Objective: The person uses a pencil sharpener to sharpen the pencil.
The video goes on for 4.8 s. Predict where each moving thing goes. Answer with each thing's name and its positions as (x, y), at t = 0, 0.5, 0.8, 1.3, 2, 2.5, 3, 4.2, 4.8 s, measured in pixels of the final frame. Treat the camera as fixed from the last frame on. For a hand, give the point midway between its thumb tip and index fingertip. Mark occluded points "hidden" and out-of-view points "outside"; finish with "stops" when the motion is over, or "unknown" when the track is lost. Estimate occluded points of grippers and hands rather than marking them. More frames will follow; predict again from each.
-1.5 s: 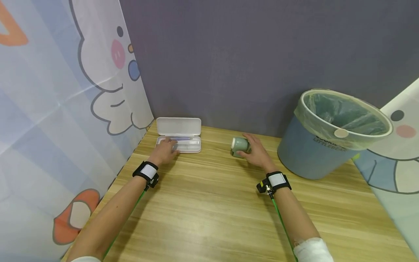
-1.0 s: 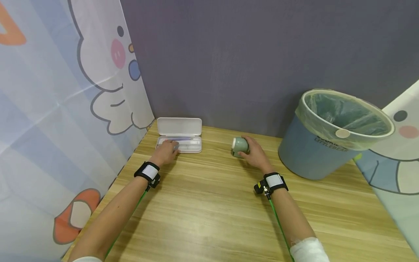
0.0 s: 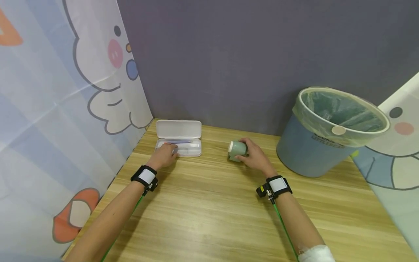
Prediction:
white pencil case: (179, 139) (179, 143) (179, 146) stops
green pencil sharpener: (238, 151) (234, 158) (231, 165) (231, 174) (234, 178) stops
purple pencil: (178, 141) (178, 141) (178, 141) (178, 141) (178, 141) (179, 155) (180, 155) (185, 156) (199, 178)
left hand: (175, 152) (175, 156) (175, 159) (173, 163) (174, 163) (170, 153) (168, 154) (174, 152) (194, 173)
right hand: (238, 149) (234, 158) (230, 165) (231, 174) (233, 179) (233, 178) (242, 175) (243, 175) (233, 177)

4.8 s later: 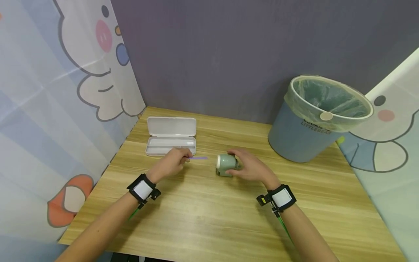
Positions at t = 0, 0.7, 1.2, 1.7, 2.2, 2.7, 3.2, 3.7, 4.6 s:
purple pencil: (194, 158) (201, 161) (203, 159) (205, 159) (206, 160) (209, 159) (211, 160) (214, 160) (210, 160)
left hand: (188, 161) (194, 164) (199, 163) (200, 162) (202, 164) (204, 164) (208, 165) (209, 165) (216, 154)
right hand: (226, 164) (222, 166) (222, 166) (222, 167) (222, 168) (223, 169) (222, 170) (222, 171) (237, 161)

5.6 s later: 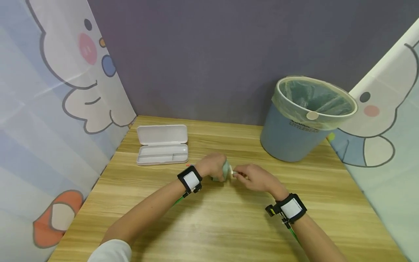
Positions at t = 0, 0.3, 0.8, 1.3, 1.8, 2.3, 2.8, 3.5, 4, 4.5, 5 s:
right hand: (237, 180) (237, 177) (236, 175) (236, 170) (235, 167) (236, 166) (233, 166) (233, 172) (233, 180) (234, 185) (234, 188)

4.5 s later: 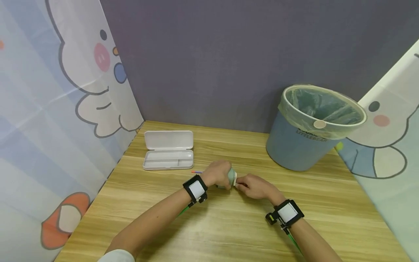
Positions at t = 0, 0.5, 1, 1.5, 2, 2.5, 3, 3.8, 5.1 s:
right hand: (239, 192) (239, 195) (238, 195) (239, 192) (240, 188) (240, 183) (242, 180) (241, 173) (239, 173)

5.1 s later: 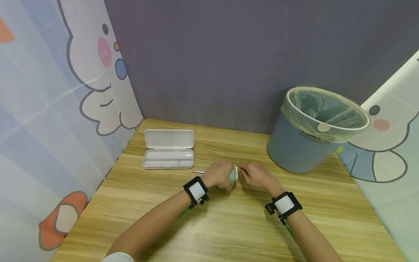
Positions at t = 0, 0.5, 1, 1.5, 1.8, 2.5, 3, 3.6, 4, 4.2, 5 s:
right hand: (240, 175) (240, 177) (239, 181) (241, 184) (239, 186) (239, 191) (238, 195) (237, 197) (239, 197) (239, 196) (241, 194)

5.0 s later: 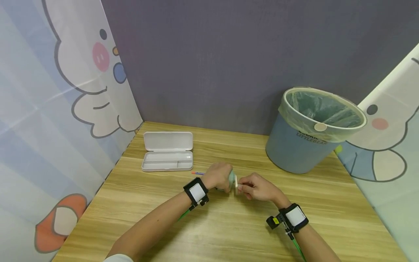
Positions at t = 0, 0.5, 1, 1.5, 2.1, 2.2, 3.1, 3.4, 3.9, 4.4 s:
right hand: (240, 194) (241, 194) (241, 187) (241, 182) (240, 178) stops

